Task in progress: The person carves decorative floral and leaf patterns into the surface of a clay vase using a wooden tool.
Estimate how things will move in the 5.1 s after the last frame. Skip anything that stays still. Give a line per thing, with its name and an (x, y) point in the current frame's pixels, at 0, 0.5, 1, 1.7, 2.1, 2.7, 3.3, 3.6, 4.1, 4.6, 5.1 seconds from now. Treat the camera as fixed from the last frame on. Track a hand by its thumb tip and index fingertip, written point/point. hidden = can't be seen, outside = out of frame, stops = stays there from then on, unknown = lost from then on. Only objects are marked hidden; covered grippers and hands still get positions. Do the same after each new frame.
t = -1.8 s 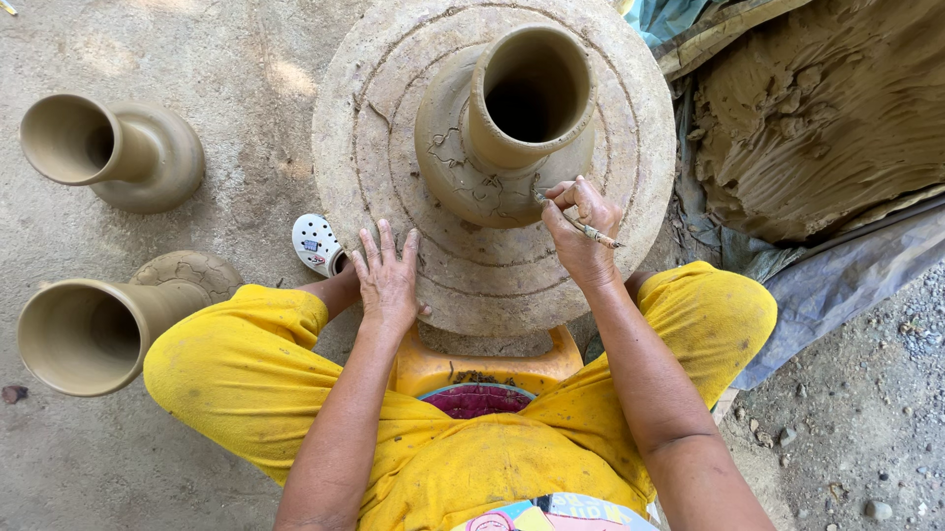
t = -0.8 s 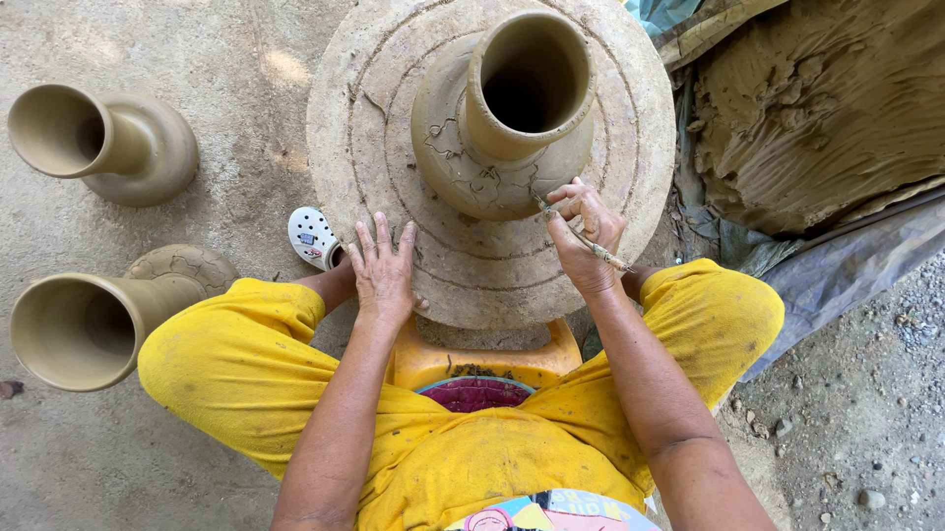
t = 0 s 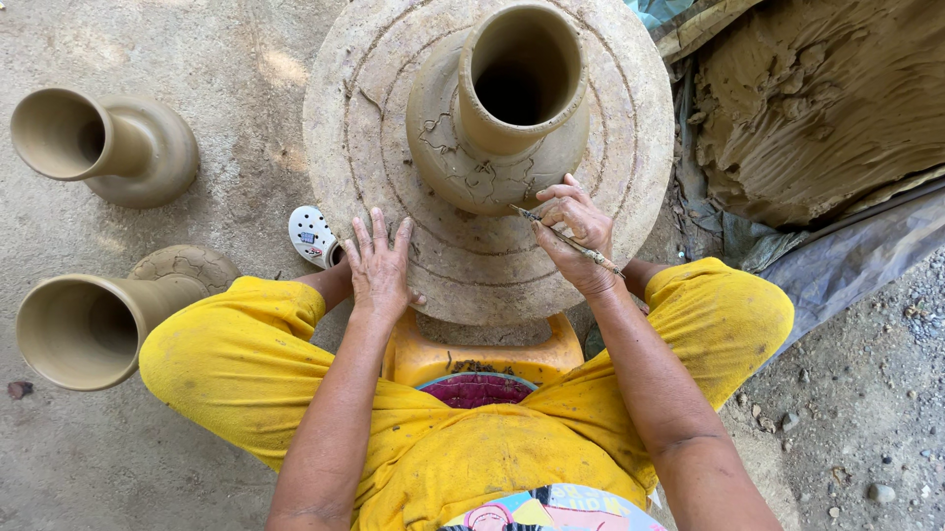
wooden carving tool: (571, 242) (575, 235) (564, 252) (651, 201) (605, 220) (542, 187) (547, 190) (562, 245) (605, 209) (587, 209) (580, 209)
left hand: (422, 302)/(406, 218) (409, 294)/(397, 208) (501, 265)/(488, 244) (547, 274)/(557, 252) (448, 215)/(393, 174) (455, 253)/(415, 209) (449, 250)/(413, 210) (476, 262)/(463, 234) (448, 285)/(396, 215) (440, 292)/(391, 204) (437, 291)/(389, 201)
right hand: (540, 223)/(548, 226) (545, 209)/(552, 215) (532, 259)/(538, 260) (635, 172)/(632, 180) (570, 200)/(569, 194) (506, 185)/(508, 177) (511, 185)/(512, 182) (518, 258)/(516, 253) (560, 194)/(560, 192) (558, 186)/(562, 183) (553, 189)/(557, 184)

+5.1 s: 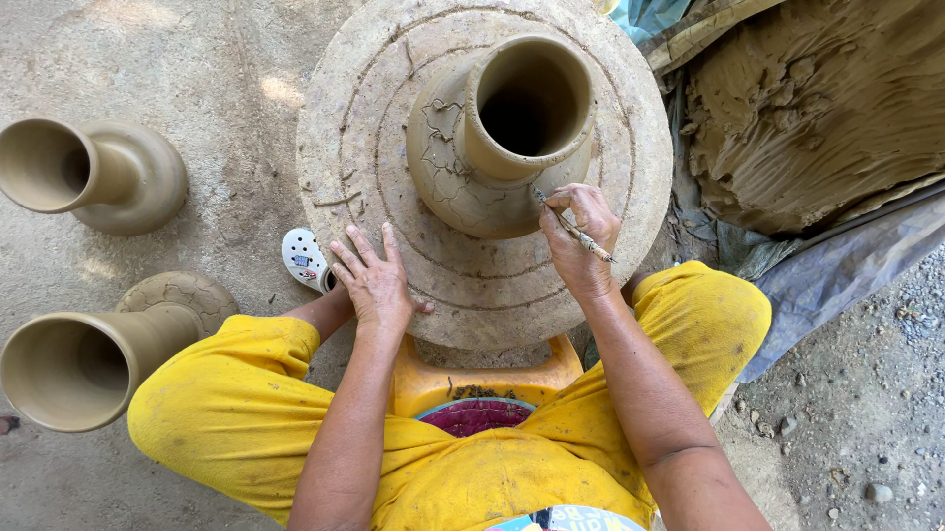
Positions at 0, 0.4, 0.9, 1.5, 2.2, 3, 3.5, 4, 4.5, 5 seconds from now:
wooden carving tool: (574, 229) (575, 234) (580, 241) (553, 240) (562, 239) (580, 236) (590, 225) (606, 258) (611, 253) (581, 255)
left hand: (433, 309)/(381, 221) (431, 309)/(380, 219) (429, 309)/(379, 219) (428, 309)/(377, 219) (428, 310)/(378, 219) (426, 308)/(377, 220) (422, 308)/(377, 218) (424, 302)/(384, 227) (477, 290)/(465, 282) (473, 328)/(458, 255)
right hand: (547, 209)/(551, 204) (550, 214)/(553, 211) (556, 225)/(558, 222) (522, 225)/(525, 214) (532, 227)/(533, 224) (547, 224)/(547, 221) (562, 222)/(560, 217) (556, 249)/(553, 251) (556, 256)/(555, 253) (555, 222)/(558, 224)

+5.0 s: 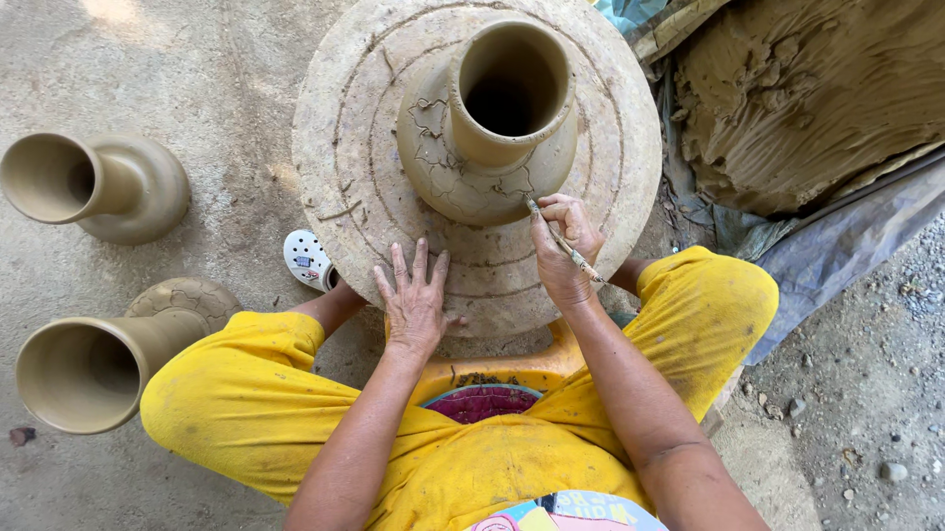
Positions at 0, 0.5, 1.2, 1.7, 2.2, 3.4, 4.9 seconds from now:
wooden carving tool: (565, 246) (563, 254) (573, 258) (579, 262) (565, 258) (578, 257) (527, 293)
left hand: (465, 325)/(445, 252) (468, 303)/(458, 261) (489, 302)/(477, 263) (494, 298)/(480, 262) (485, 296)/(473, 259) (448, 294)/(440, 254) (489, 311)/(470, 286)
right hand: (537, 214)/(541, 217) (542, 214)/(550, 221) (550, 218)/(557, 226) (543, 226)/(550, 233) (529, 229)/(537, 234) (536, 232)/(543, 231) (494, 300)/(499, 295)

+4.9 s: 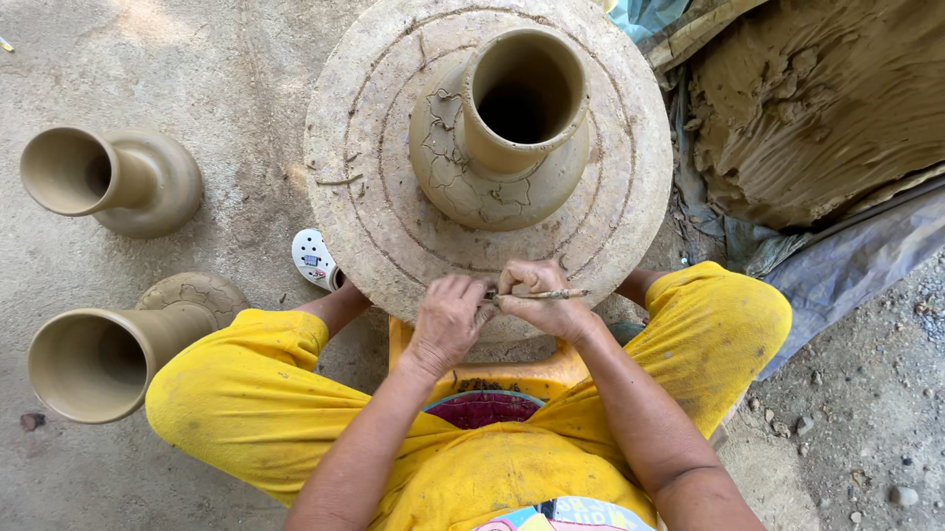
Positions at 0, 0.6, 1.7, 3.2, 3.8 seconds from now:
wooden carving tool: (537, 295) (613, 250) (561, 245) (579, 251) (598, 226)
left hand: (499, 311)/(481, 286) (458, 316)/(428, 248) (455, 270)/(410, 232) stops
right hand: (504, 300)/(510, 295) (564, 236)/(570, 232) (526, 222)/(534, 222) (545, 229)/(548, 229) (564, 200)/(567, 199)

